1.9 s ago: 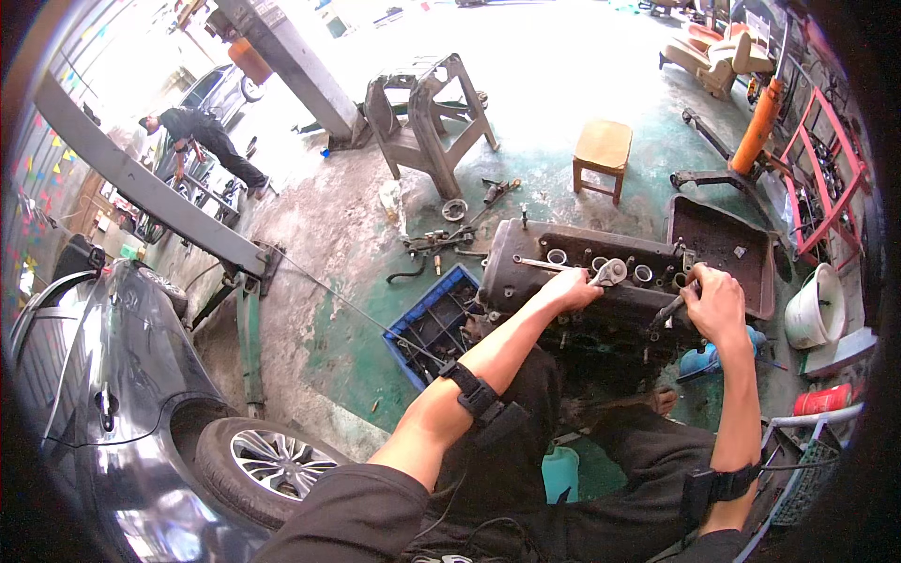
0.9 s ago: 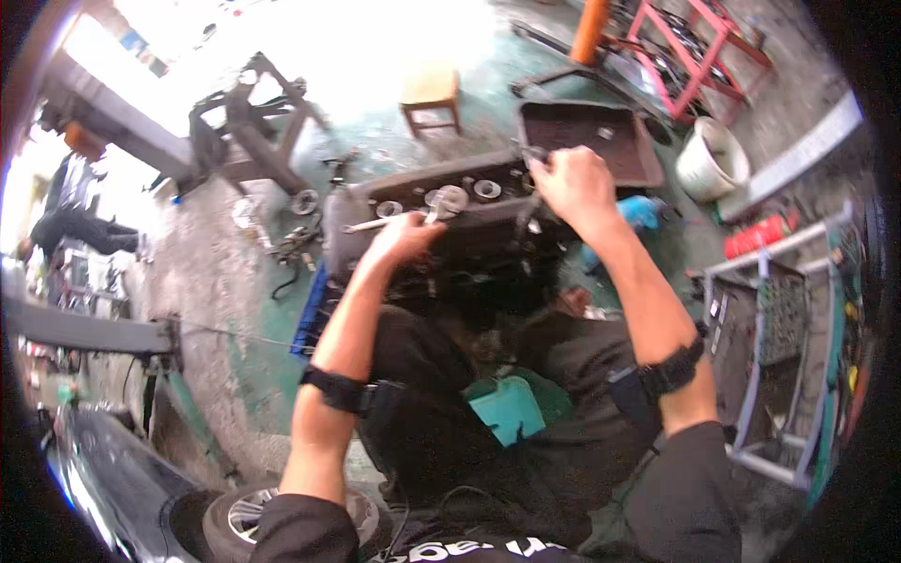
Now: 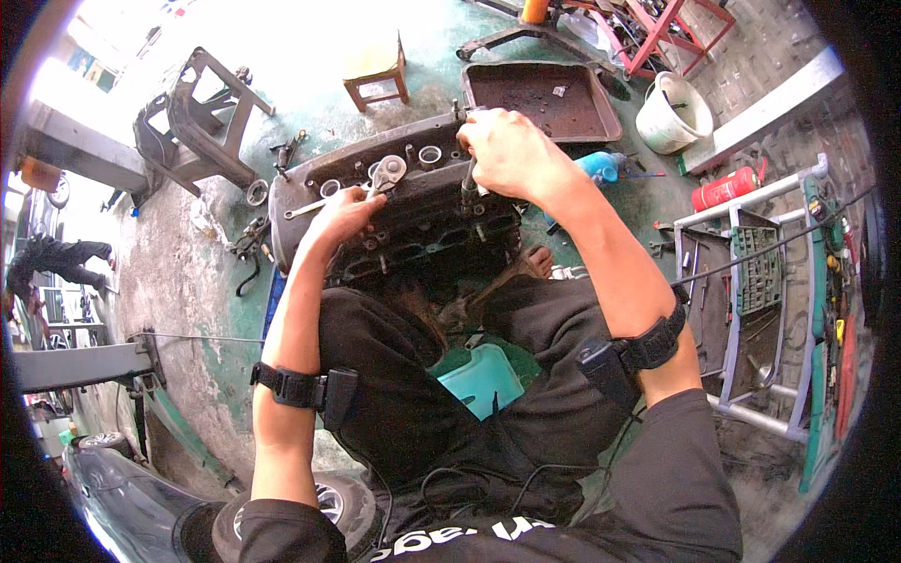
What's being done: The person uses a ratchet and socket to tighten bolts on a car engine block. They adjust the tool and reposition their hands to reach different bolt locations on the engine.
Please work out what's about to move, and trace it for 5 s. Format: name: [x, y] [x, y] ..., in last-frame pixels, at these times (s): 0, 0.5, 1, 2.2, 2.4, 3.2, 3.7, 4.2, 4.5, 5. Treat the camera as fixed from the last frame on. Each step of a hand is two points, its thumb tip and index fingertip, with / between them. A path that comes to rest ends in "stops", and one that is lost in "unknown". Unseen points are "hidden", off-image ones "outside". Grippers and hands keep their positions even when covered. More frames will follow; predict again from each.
steel ratchet wrench: [374, 190] [390, 189] [441, 186] [453, 177] [448, 167] [415, 181] [424, 179] [432, 161] [417, 165] [413, 168]
steel extension bar with socket: [473, 169] [471, 165] [488, 159] [543, 165] [545, 166] [528, 131] [540, 78] [637, 120] [636, 118] [495, 141]
left hand: [386, 198]/[370, 207] [407, 207]/[389, 208] [458, 213]/[440, 203] [456, 195]/[448, 187] [456, 182]/[441, 183] [438, 144]/[441, 164] [447, 131]/[451, 161] [451, 164]/[438, 181] [433, 172]/[414, 185] [435, 169]/[417, 182]
right hand: [475, 152]/[476, 147] [463, 141]/[470, 137] [492, 119]/[502, 120] [551, 137]/[558, 138] [552, 139]/[559, 140] [504, 164]/[500, 152] [519, 81]/[514, 101] [625, 89]/[621, 97] [617, 101]/[616, 103] [479, 143]/[481, 134]

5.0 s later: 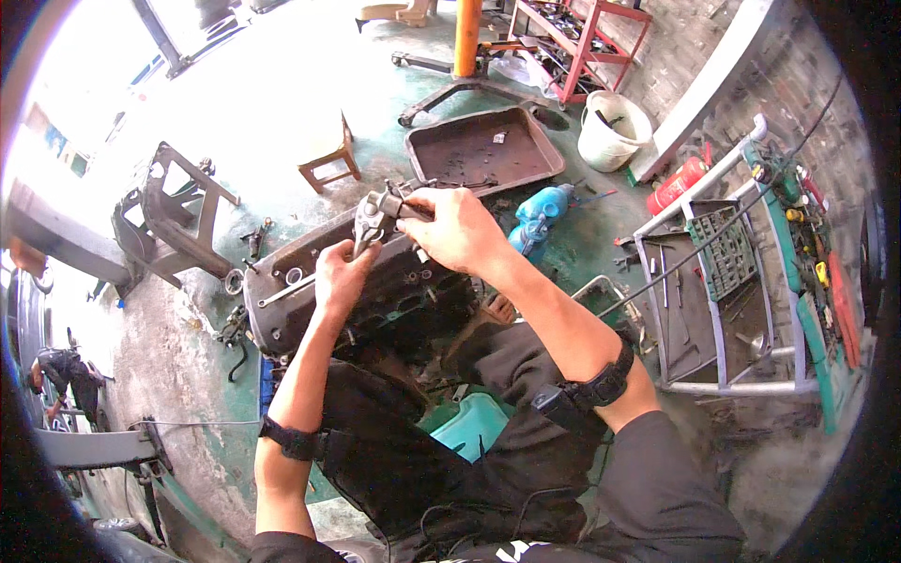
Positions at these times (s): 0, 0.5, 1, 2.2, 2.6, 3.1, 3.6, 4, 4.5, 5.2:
steel ratchet wrench: [359, 249] [342, 249] [358, 256] [394, 261] [377, 266] [351, 329] [425, 384] [401, 395] [374, 395] [377, 375]
steel extension bar with socket: [417, 215] [431, 213] [418, 215] [427, 185] [408, 191] [368, 222] [389, 340] [365, 350] [340, 346] [346, 339]
left hand: [377, 247]/[365, 261] [363, 233]/[362, 251] [379, 245]/[373, 261] [399, 217]/[394, 219] [382, 223]/[376, 222] [303, 259]/[325, 245] [404, 356]/[405, 345] [375, 374]/[372, 367] [355, 358]/[356, 360] [371, 325]/[363, 333]
right hand: [402, 221]/[405, 211] [422, 223]/[421, 199] [417, 227]/[405, 205] [459, 138]/[477, 170] [426, 149]/[451, 184] [375, 183]/[358, 208] [439, 359]/[423, 380] [403, 398]/[406, 386] [366, 395]/[370, 400] [367, 374]/[363, 367]

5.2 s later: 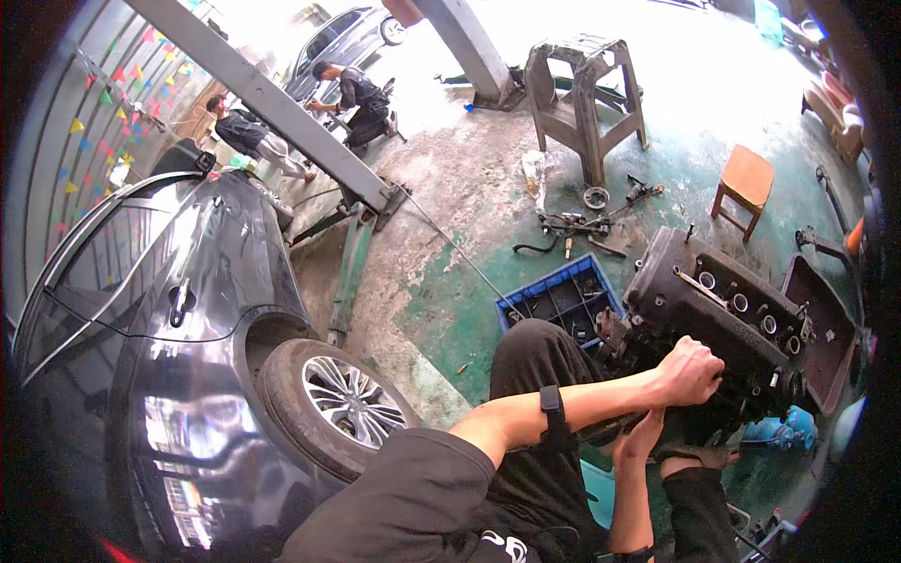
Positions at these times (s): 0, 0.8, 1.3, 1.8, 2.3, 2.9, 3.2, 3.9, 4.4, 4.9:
steel ratchet wrench: [666, 408] [692, 422] [670, 408] [679, 417] [679, 450] [653, 422] [647, 421] stops
steel extension bar with socket: [686, 362] [688, 360] [693, 360] [697, 360] [663, 381] [681, 358] [691, 358] [683, 356] [680, 361] [689, 363]
left hand: [715, 380]/[703, 377] [703, 376]/[686, 384] [725, 387]/[711, 384] [733, 391]/[719, 393] [652, 347]/[646, 365] [684, 393]/[687, 382] [694, 391]/[696, 387] [682, 383]/[683, 381] [679, 389]/[682, 387] [694, 409]/[696, 404]
right hand: [660, 397]/[656, 385] [692, 446]/[702, 433] [653, 395]/[642, 397] [655, 402]/[652, 410] [671, 451]/[678, 443] [630, 416]/[629, 421] [625, 413]/[619, 418] [620, 411]/[618, 407] [615, 412]/[616, 410] [626, 396]/[636, 388]

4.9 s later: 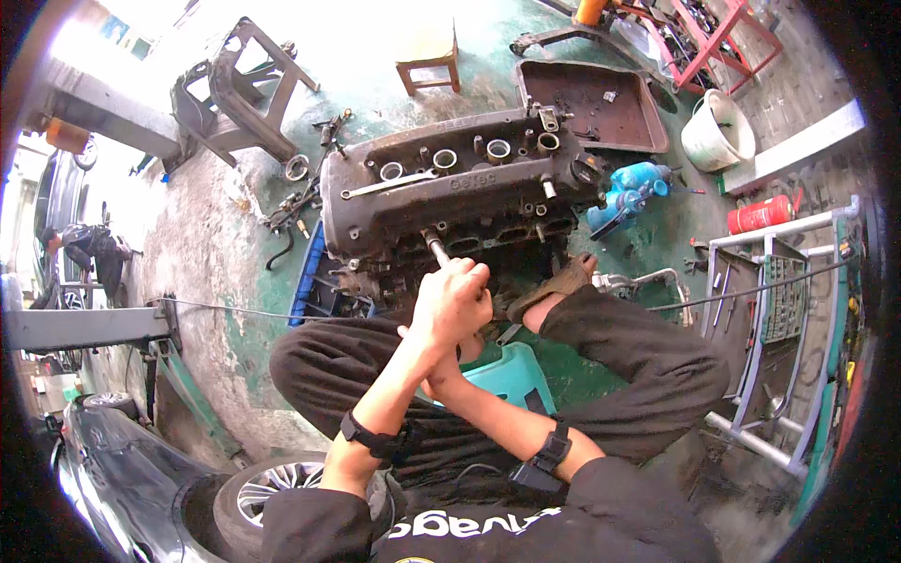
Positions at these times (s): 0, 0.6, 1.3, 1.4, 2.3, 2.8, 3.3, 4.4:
steel ratchet wrench: [443, 338] [440, 333] [447, 328] [443, 329] [437, 319] [447, 315] [475, 295] [495, 278]
steel extension bar with socket: [439, 253] [409, 263] [427, 245] [427, 244] hidden hidden hidden [426, 264]
left hand: [480, 288]/[475, 284] [381, 279]/[379, 286] [468, 267]/[461, 268] [470, 270]/[463, 269] [422, 252]/[423, 247] [481, 250]/[474, 240] [477, 219]/[472, 218] [476, 247]/[462, 256]
right hand: [413, 326]/[418, 310] [452, 352]/[461, 336] [436, 352]/[432, 349] [429, 353]/[425, 345] [431, 342]/[451, 353] [409, 311]/[413, 331] [475, 304]/[471, 308] [482, 285]/[491, 266]

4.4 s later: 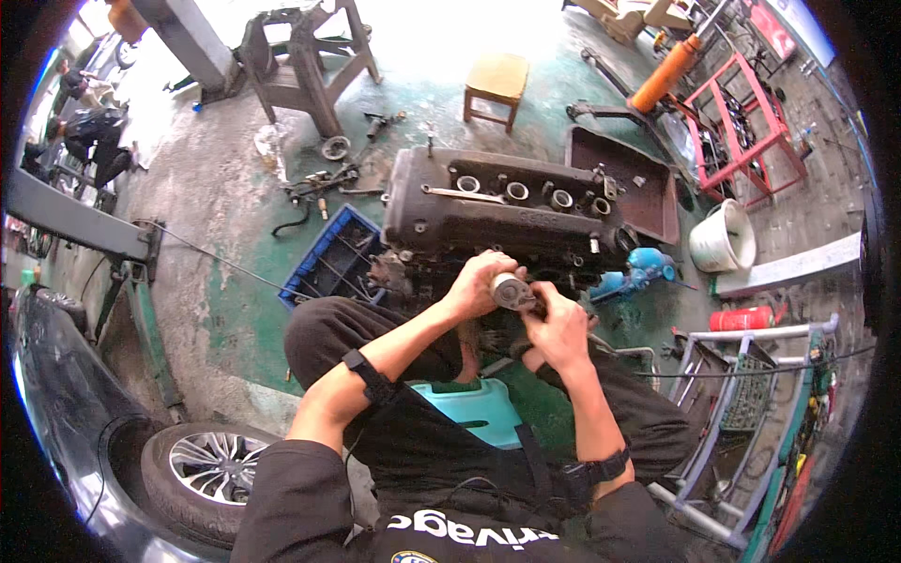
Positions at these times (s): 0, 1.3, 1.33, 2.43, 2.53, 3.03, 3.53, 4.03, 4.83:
steel ratchet wrench: [532, 307] [522, 321] [525, 325] [526, 400] [523, 400] [438, 355] [440, 298] [499, 233] [457, 234]
left hand: [523, 275]/[506, 280] [514, 289]/[504, 280] [514, 288]/[504, 279] [496, 300]/[473, 271] [488, 313]/[483, 294] [462, 325]/[463, 344] [486, 265]/[477, 280] [530, 196]/[519, 209] [482, 177]/[473, 192]
right hand: [520, 309]/[533, 295] [498, 301]/[507, 294] [499, 305]/[508, 298] [533, 367]/[543, 365] [535, 367]/[543, 365] [526, 257]/[518, 271] [474, 270]/[471, 280] [492, 294]/[494, 285] [475, 299]/[482, 296]

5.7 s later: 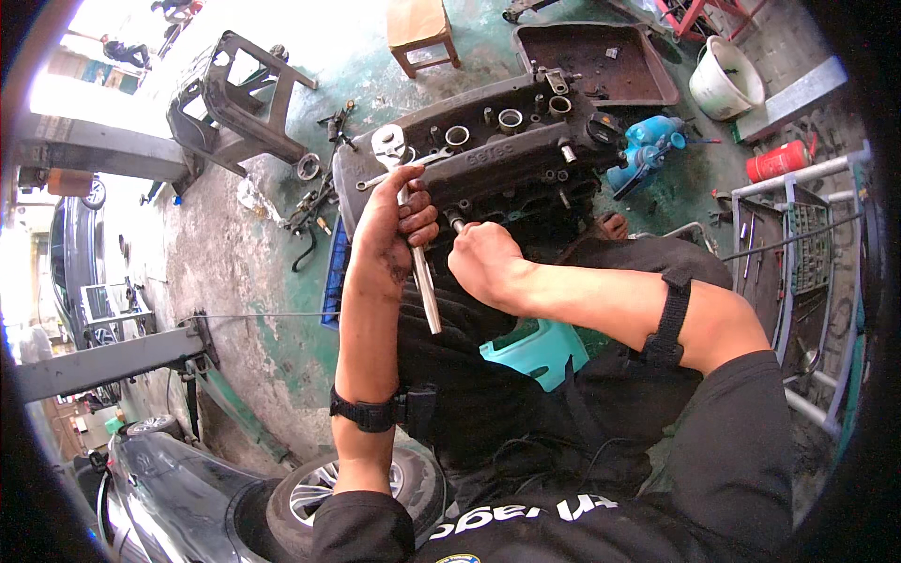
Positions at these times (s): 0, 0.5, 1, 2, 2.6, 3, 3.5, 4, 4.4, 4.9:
steel ratchet wrench: [414, 232] [425, 246] [442, 247] [507, 158] [536, 245] [533, 256] [538, 253] [525, 285] [476, 305] [487, 308]
steel extension bar with socket: [460, 228] [464, 245] [453, 246] [451, 228] [430, 249] [449, 247] [448, 244] [452, 245] [450, 237] [463, 239]
left hand: [415, 165]/[412, 186] [430, 194]/[438, 197] [443, 200]/[459, 206] [450, 206]/[434, 188] [427, 230]/[443, 222] [434, 226]/[455, 224] [440, 224]/[429, 208] [446, 232]/[456, 233] [444, 227]/[440, 216] [462, 227]/[489, 233]
right hand: [465, 254]/[477, 256] [453, 212]/[452, 241] [444, 284]/[446, 258] [485, 196]/[504, 196] [488, 296]/[513, 260] [484, 295]/[503, 261] [483, 288]/[506, 261] [475, 296]/[503, 292] [455, 291]/[461, 292] [462, 281]/[476, 277]

